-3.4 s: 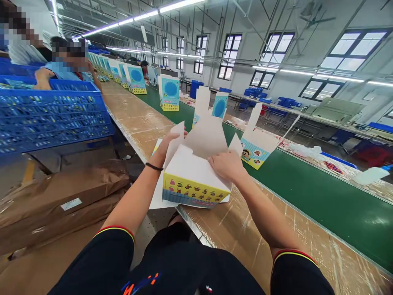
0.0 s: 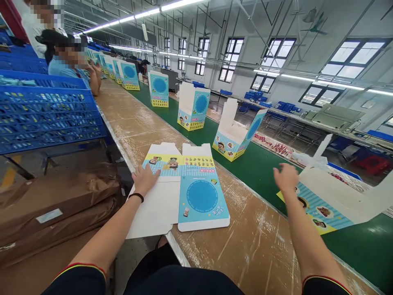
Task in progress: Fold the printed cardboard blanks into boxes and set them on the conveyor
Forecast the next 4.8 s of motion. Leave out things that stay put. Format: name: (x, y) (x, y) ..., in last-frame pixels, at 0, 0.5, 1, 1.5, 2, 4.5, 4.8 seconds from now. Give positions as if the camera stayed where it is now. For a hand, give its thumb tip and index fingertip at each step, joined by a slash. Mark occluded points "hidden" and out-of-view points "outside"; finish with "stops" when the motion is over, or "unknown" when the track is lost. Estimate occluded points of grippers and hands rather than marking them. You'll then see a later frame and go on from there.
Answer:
blue and yellow printed cardboard box: (181, 187) (181, 187) (184, 182) (190, 177) (193, 105) (204, 163) (204, 175)
left hand: (156, 170)/(147, 165) (158, 171)/(148, 165) (160, 170)/(153, 165) (162, 167)/(155, 161) (134, 82)/(128, 82) (178, 152)/(184, 123) unknown

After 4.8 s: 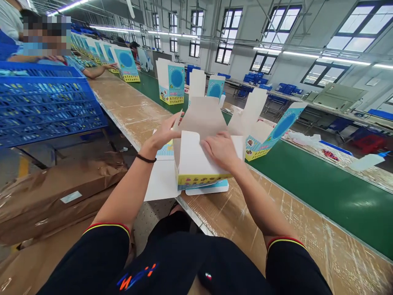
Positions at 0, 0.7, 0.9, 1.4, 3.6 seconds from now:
blue and yellow printed cardboard box: (206, 152) (208, 153) (203, 150) (209, 151) (313, 161)
right hand: (200, 143)/(202, 149) (192, 155)/(199, 164) (208, 141)/(208, 146) (218, 141)/(222, 123) (274, 146)/(275, 143)

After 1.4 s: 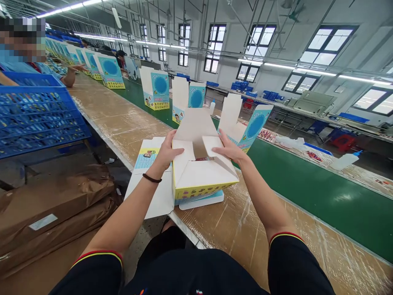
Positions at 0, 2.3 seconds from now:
blue and yellow printed cardboard box: (201, 160) (300, 163)
left hand: (185, 150)/(181, 134) (153, 169)/(141, 165)
right hand: (210, 149)/(213, 130) (264, 151)/(264, 147)

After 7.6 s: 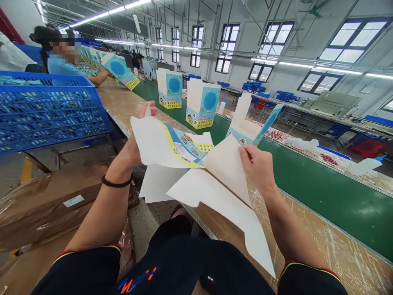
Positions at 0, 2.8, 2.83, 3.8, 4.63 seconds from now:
blue and yellow printed cardboard box: (200, 168) (214, 127) (214, 127) (206, 154) (198, 154)

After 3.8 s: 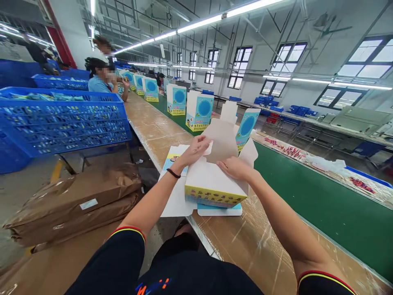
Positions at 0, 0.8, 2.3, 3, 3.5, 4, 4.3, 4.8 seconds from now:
blue and yellow printed cardboard box: (216, 168) (213, 165) (213, 168) (212, 174) (211, 173) (212, 158) (274, 166) (253, 163)
left hand: (213, 145)/(213, 144) (205, 153)/(197, 137) (201, 153)/(200, 137) (207, 161)/(207, 152) (208, 154)/(207, 147) (190, 124)/(194, 124) (183, 133)/(194, 141) (222, 184)/(221, 160)
right hand: (215, 162)/(222, 174) (226, 149)/(229, 139) (221, 153)/(224, 146) (213, 160)/(214, 148) (213, 162)/(214, 148) (240, 142)/(234, 136) (245, 153)/(267, 137) (256, 156)/(276, 144)

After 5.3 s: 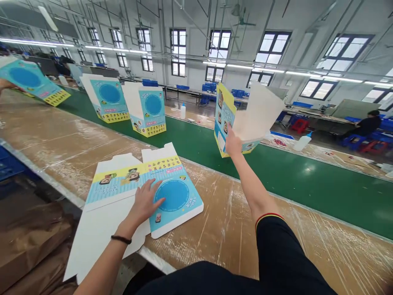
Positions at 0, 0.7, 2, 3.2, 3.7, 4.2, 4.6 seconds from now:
blue and yellow printed cardboard box: (239, 121) (224, 142) stops
blue and yellow printed cardboard box: (138, 197) (151, 197) (127, 148) (145, 152) (162, 182) (173, 180) (171, 179)
left hand: (162, 196)/(162, 182) (111, 200)/(95, 206) (44, 162)/(24, 165) (76, 136)/(84, 113) (139, 156)/(146, 142) unknown
right hand: (221, 135)/(226, 125) (182, 167)/(185, 172) (194, 129)/(194, 129) (187, 176)/(204, 139) (182, 161)/(183, 142) (163, 168)/(179, 179) (165, 178)/(179, 186)

